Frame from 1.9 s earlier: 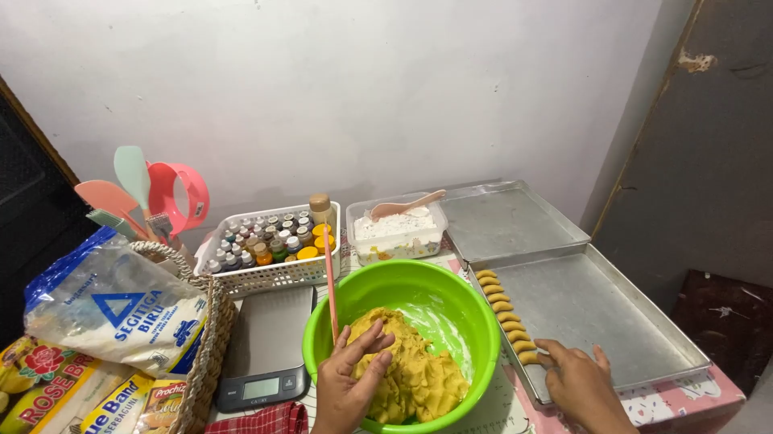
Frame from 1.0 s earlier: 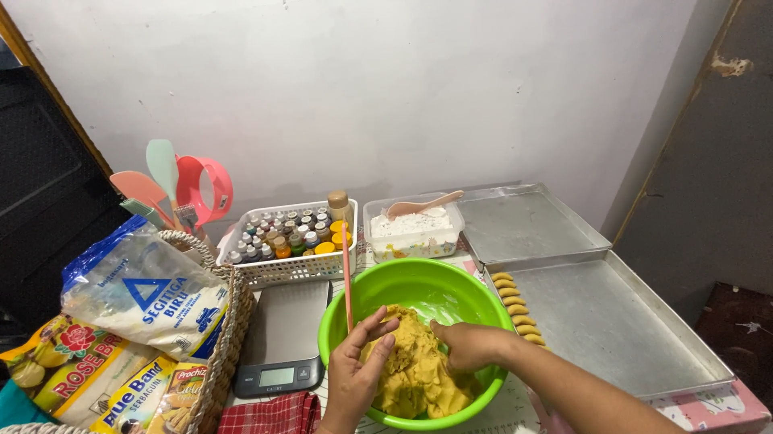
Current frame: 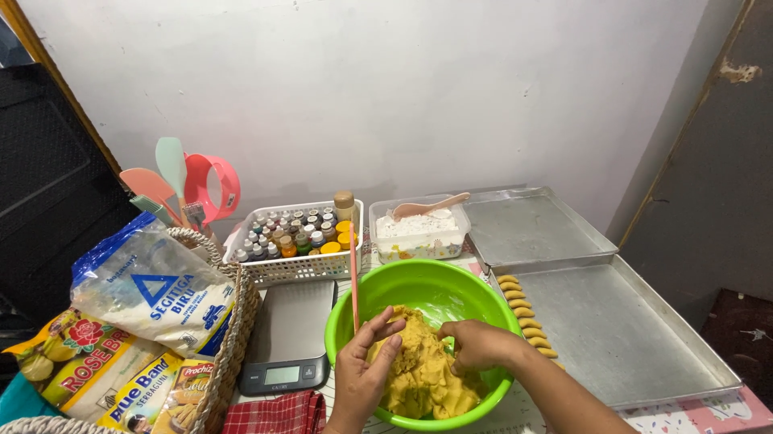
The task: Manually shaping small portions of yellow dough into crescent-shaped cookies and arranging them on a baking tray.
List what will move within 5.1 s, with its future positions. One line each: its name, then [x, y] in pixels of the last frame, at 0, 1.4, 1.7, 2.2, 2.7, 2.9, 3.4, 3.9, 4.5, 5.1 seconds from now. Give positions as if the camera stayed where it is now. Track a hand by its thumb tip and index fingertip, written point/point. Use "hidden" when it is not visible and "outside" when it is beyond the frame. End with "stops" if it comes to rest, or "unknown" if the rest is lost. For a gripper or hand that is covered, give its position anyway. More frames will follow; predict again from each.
small yellow dough piece: hidden [404, 249] [404, 276] [402, 266] [404, 271] [400, 273] [396, 276] [388, 285] [391, 284] [380, 281]
left hand: [399, 340]/[392, 308] [358, 231]/[382, 224] [356, 249]/[382, 244] [364, 253]/[389, 248] [364, 249]/[389, 245] [363, 250]/[389, 245] [366, 249]/[389, 245] [369, 246]/[387, 240] [393, 253]/[390, 237] [340, 251]/[376, 234]
right hand: [456, 372]/[437, 336] [407, 250]/[404, 235] [403, 260]/[400, 257] [398, 269]/[395, 253] [395, 284]/[391, 260] [406, 266]/[397, 262] [397, 276]/[394, 252] [394, 285]/[391, 253] [403, 271]/[404, 272] [426, 277]/[424, 262]

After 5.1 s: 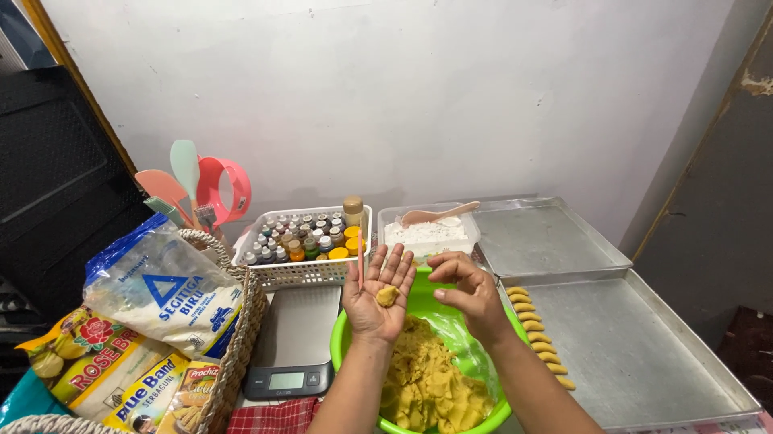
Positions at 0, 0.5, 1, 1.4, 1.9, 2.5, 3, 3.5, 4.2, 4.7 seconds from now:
small yellow dough piece: [386, 295] [383, 298] hidden hidden hidden [397, 314] hidden hidden hidden hidden
left hand: [346, 264]/[384, 247] [343, 266]/[383, 245] [351, 268]/[395, 245] [339, 274]/[392, 246] [321, 275]/[374, 239] [344, 281]/[400, 254] [352, 296]/[390, 252] [329, 299]/[387, 255] [349, 314]/[402, 264] [346, 314]/[407, 268]
right hand: [434, 294]/[432, 279] [400, 319]/[390, 275] [388, 329]/[378, 285] [386, 324]/[376, 281] [397, 397]/[378, 332] [442, 300]/[387, 271] [338, 379]/[339, 271] [376, 330]/[399, 239] [386, 295]/[423, 225] [402, 281]/[430, 214]

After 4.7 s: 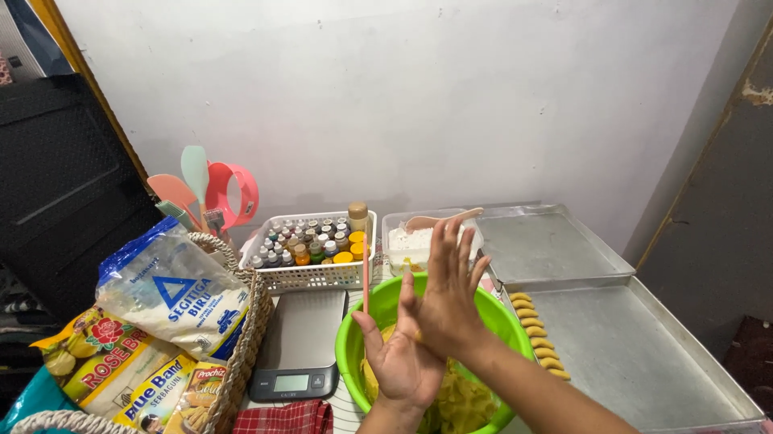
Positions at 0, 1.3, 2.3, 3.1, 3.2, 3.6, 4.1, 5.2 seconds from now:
small yellow dough piece: hidden [417, 343] [401, 342] [410, 343] [403, 337] [418, 343] [428, 347] [415, 343]
left hand: [353, 315]/[412, 270] [357, 307]/[421, 273] [348, 311]/[418, 274] [352, 305]/[405, 275] [350, 302]/[397, 271] [374, 308]/[408, 277] [421, 362]/[419, 319] [409, 347]/[413, 325]
right hand: [408, 282]/[436, 218] [376, 284]/[406, 229] [373, 295]/[397, 235] [397, 267]/[400, 227] [398, 322]/[402, 270] [416, 355]/[414, 324] [430, 355]/[428, 331] [417, 366]/[423, 323]

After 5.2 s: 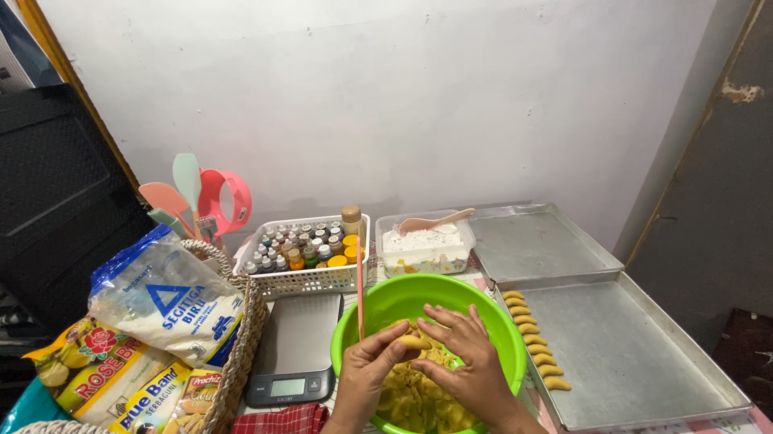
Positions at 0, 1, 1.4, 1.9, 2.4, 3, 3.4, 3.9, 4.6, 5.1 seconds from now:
small yellow dough piece: [411, 342] [415, 340] [550, 336] [565, 391] stops
left hand: [405, 347]/[408, 325] [414, 359]/[382, 301] [404, 350]/[368, 298] [397, 349]/[365, 300] [397, 350]/[366, 300] [388, 342]/[366, 301] [373, 335]/[358, 303] [373, 337]/[359, 303] stops
right hand: [413, 366]/[418, 322] [422, 350]/[425, 327] [552, 354]/[562, 333] [560, 399]/[560, 382] [561, 406]/[564, 397] [575, 399]/[580, 393] [468, 364]/[461, 331] [422, 345]/[422, 322] [427, 352]/[425, 321] [438, 360]/[442, 328]

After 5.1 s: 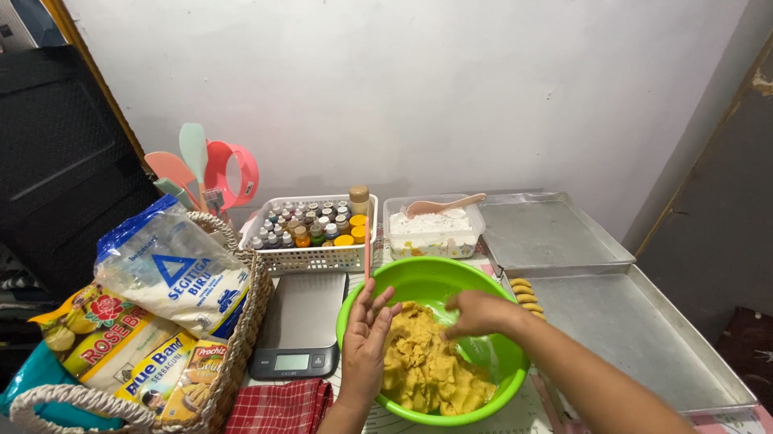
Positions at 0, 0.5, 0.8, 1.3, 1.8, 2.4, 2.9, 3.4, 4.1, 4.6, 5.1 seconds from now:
small yellow dough piece: hidden hidden hidden hidden [467, 333] [430, 309] [397, 287] [395, 273] [388, 279] stops
left hand: [385, 313]/[371, 281] [387, 312]/[374, 282] [385, 313]/[373, 282] [385, 313]/[373, 282] [383, 313]/[371, 282] [382, 312]/[371, 281] [365, 252]/[397, 241] [352, 240]/[403, 228] [356, 246]/[400, 244] [362, 246]/[413, 250] [350, 246]/[397, 241]
right hand: [441, 339]/[446, 308] [473, 405]/[478, 378] [472, 393]/[468, 365] [472, 382]/[467, 367] [463, 334]/[457, 330] [476, 349]/[462, 346] [406, 294]/[387, 266] [397, 289]/[392, 249] [399, 287]/[381, 263] [395, 294]/[381, 285] [407, 269]/[392, 247]

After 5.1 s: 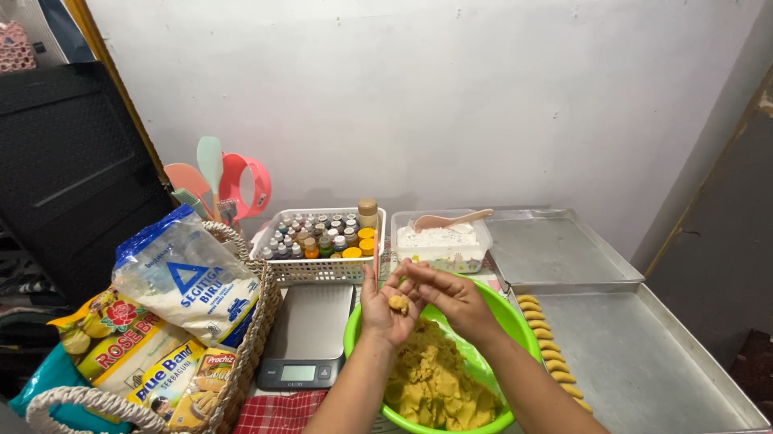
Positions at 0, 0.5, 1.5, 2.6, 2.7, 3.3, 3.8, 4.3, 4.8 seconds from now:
left hand: [361, 265]/[408, 260] [374, 268]/[417, 272] [364, 277]/[409, 268] [343, 275]/[397, 254] [336, 275]/[389, 250] [367, 260]/[418, 236] [374, 286]/[410, 243] [384, 289]/[439, 244] [365, 289]/[413, 244]
right hand: [419, 290]/[404, 267] [407, 301]/[404, 282] [497, 384]/[495, 384] [389, 329]/[377, 294] [396, 328]/[386, 300] [393, 285]/[392, 240] [407, 266]/[433, 215] [417, 291]/[443, 225] [427, 279]/[455, 212]

